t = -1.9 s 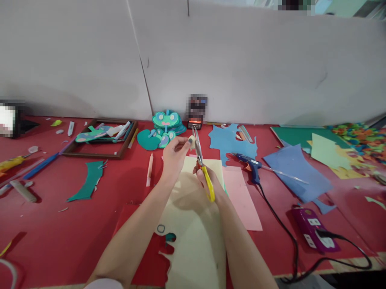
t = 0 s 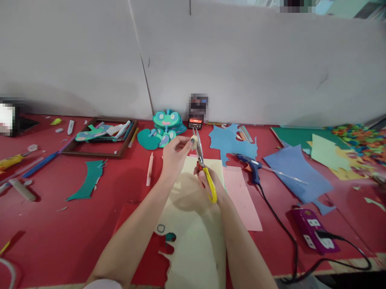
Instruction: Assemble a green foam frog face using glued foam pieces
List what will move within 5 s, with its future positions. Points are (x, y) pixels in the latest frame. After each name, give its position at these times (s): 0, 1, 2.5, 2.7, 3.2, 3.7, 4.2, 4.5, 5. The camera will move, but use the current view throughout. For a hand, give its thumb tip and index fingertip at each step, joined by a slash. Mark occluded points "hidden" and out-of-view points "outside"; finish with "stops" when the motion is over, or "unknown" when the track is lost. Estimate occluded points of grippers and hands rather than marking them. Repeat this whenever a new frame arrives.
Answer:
scissors with yellow and red handles: (203, 164) (203, 164) (207, 168) (207, 169) (207, 168) (208, 168) (208, 169) (207, 170) (209, 173)
small cream foam piece: (194, 142) (195, 143) (193, 149) (193, 149) (194, 149) (194, 150) (193, 150) (192, 151) (191, 155)
left hand: (194, 140)/(193, 142) (195, 142)/(194, 143) (193, 148)/(192, 149) (193, 149)/(191, 149) (195, 149)/(193, 150) (195, 149)/(193, 150) (194, 150)/(192, 151) (191, 151)/(190, 151) (191, 156)/(190, 155)
right hand: (199, 171)/(195, 175) (201, 169)/(199, 178) (207, 177)/(206, 184) (207, 177)/(205, 184) (208, 175)/(206, 183) (208, 175)/(204, 183) (207, 176)/(206, 184) (207, 176)/(207, 185) (206, 182)/(212, 186)

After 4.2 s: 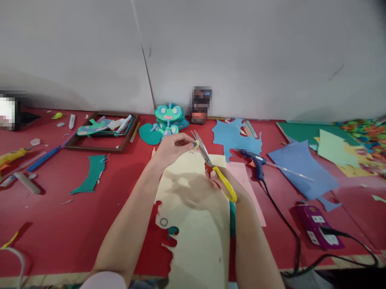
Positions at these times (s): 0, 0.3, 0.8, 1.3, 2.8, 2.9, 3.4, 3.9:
scissors with yellow and red handles: (211, 165) (211, 165) (212, 168) (213, 170) (228, 155) (227, 155) (235, 155) (224, 155)
small cream foam piece: (197, 144) (196, 145) (194, 149) (193, 151) (205, 162) (205, 162) (212, 156) (202, 140)
left hand: (197, 144)/(195, 145) (194, 145)/(193, 145) (195, 150)/(193, 149) (193, 153)/(193, 153) (204, 163)/(204, 163) (204, 163)/(204, 163) (213, 155)/(211, 156) (205, 139)/(202, 141)
right hand: (211, 171)/(209, 179) (210, 171)/(210, 180) (209, 177)/(215, 181) (211, 181)/(215, 182) (207, 163)/(208, 160) (206, 163)/(207, 160) (215, 154)/(216, 155) (215, 157)/(206, 160)

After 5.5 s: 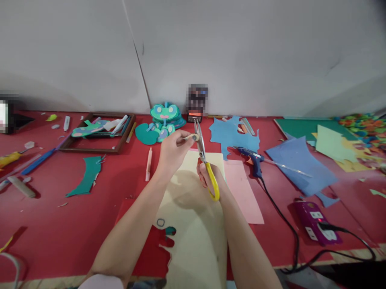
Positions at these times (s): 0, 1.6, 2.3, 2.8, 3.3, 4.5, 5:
scissors with yellow and red handles: (204, 159) (206, 160) (209, 160) (207, 159) hidden (227, 154) (228, 154)
small cream foam piece: (196, 137) (196, 139) (179, 151) (159, 185) (194, 141) (204, 155) (204, 151)
left hand: (196, 137)/(194, 139) (198, 139)/(195, 139) (183, 147)/(179, 153) (197, 154)/(195, 162) (192, 145)/(190, 147) (203, 157)/(200, 158) (205, 155)/(204, 155)

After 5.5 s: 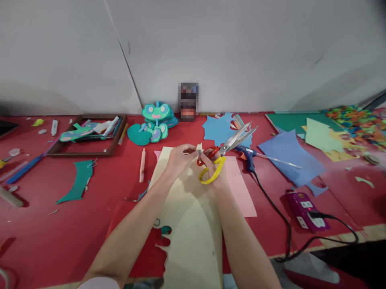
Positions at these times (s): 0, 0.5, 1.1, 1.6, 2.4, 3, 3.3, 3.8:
scissors with yellow and red handles: (223, 152) (223, 150) (224, 150) (197, 158) stops
small cream foam piece: (200, 149) (201, 151) (201, 148) (186, 131) (185, 135) (183, 134) stops
left hand: (199, 152)/(198, 152) (200, 155)/(200, 154) (201, 149)/(200, 151) (187, 134)/(187, 134) (186, 138)/(186, 140) stops
right hand: (201, 153)/(206, 154) (202, 151)/(205, 152) (208, 150)/(208, 154) (188, 163)/(190, 169) stops

